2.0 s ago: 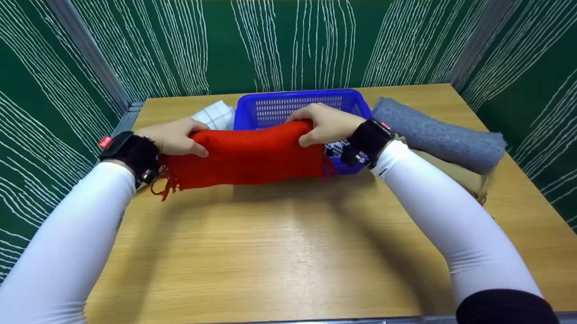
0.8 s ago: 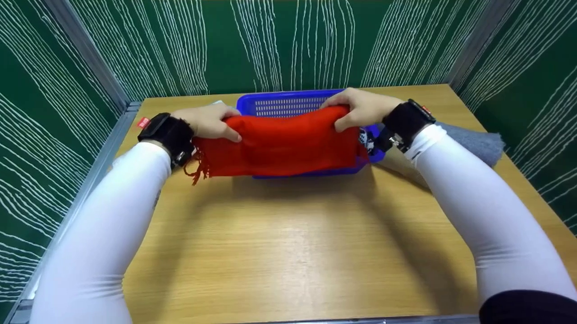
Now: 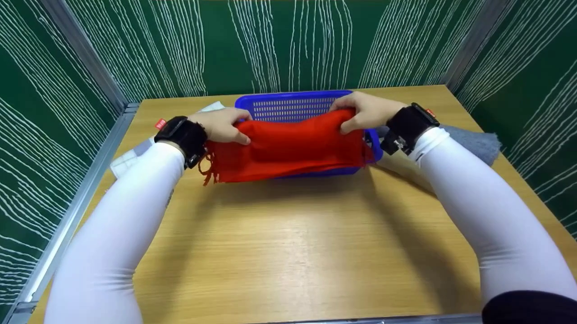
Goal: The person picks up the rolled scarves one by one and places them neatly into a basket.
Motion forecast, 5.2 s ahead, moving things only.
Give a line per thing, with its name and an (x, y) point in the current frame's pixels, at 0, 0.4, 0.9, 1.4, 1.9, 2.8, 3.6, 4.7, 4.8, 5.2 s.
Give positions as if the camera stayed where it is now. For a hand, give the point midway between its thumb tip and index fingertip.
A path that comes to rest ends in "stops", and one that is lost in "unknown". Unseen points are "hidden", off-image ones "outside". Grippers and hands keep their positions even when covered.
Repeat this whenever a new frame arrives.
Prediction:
red fringed scarf: (290, 148) (294, 150) (297, 151) (299, 147) (300, 141) (302, 114) (304, 96) (307, 100) (307, 102) (305, 113)
left hand: (261, 135) (265, 139) (267, 151) (268, 138) (271, 129) (272, 109) (272, 91) (276, 94) (277, 96) (278, 105)
right hand: (347, 123) (347, 122) (347, 120) (351, 114) (351, 120) (358, 97) (359, 78) (358, 87) (358, 90) (355, 102)

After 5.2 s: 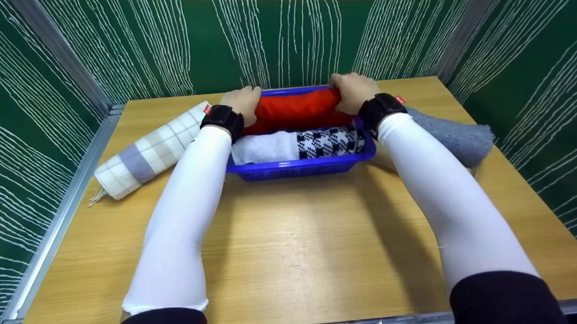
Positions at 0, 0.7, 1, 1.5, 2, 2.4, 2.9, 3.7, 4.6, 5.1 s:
red fringed scarf: (296, 111) (296, 119) (296, 121) (295, 123) stops
left hand: (268, 103) (266, 118) (268, 119) (267, 120) (274, 124) (271, 130) (271, 128) (278, 109) (285, 103) (287, 110)
right hand: (346, 97) (343, 110) (343, 115) (347, 113) (343, 116) (342, 121) (343, 123) (342, 105) (349, 101) (353, 99)

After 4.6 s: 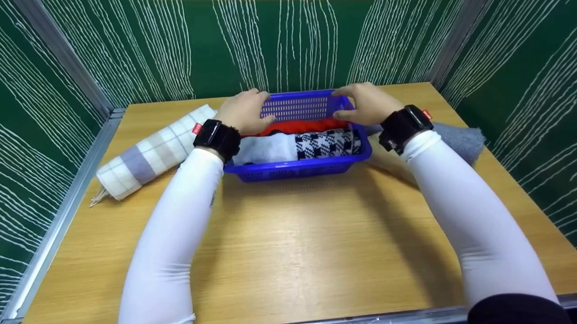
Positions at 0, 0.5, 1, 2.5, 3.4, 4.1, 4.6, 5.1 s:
tan rolled scarf: (393, 162) (393, 162) (393, 162) (393, 162) (393, 162) (407, 166) stops
left hand: (283, 106) (286, 113) (293, 121) (326, 144) (341, 153) (354, 156) (365, 159) (373, 164)
right hand: (344, 105) (349, 104) (355, 111) (378, 123) (400, 143) (413, 160) (421, 166) (425, 169)

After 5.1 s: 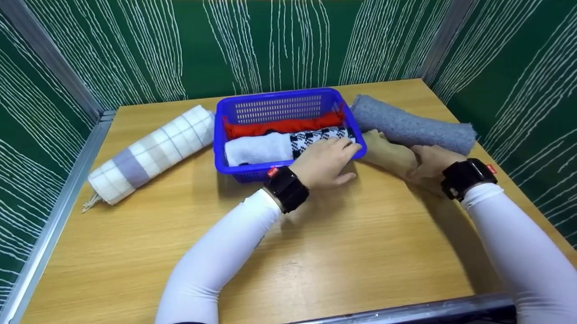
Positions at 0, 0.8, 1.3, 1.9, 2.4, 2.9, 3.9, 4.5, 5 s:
tan rolled scarf: (405, 163) (405, 166) (403, 169) (400, 172) stops
left hand: (369, 161) (387, 167) (397, 179) (400, 183) (396, 181) (392, 180) (386, 180) stops

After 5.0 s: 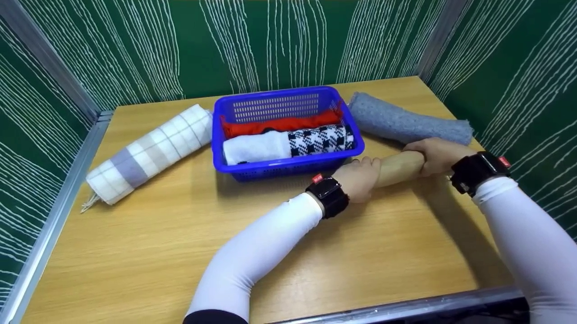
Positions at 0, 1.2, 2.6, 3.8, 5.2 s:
tan rolled scarf: (397, 169) (396, 159) (390, 139) (369, 128) (341, 125)
left hand: (384, 177) (385, 170) (377, 148) (358, 136) (322, 133)
right hand: (421, 165) (418, 154) (414, 138) (399, 126) (377, 123)

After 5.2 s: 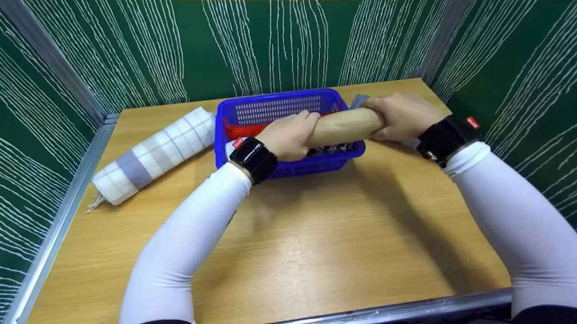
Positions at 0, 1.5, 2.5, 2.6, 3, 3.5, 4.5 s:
tan rolled scarf: (342, 127) (314, 125) (295, 127) (295, 128) (294, 125) (296, 119) (291, 100)
left hand: (323, 135) (295, 133) (274, 134) (273, 134) (271, 133) (275, 126) (270, 107)
right hand: (378, 125) (352, 124) (334, 126) (333, 126) (331, 123) (334, 116) (329, 98)

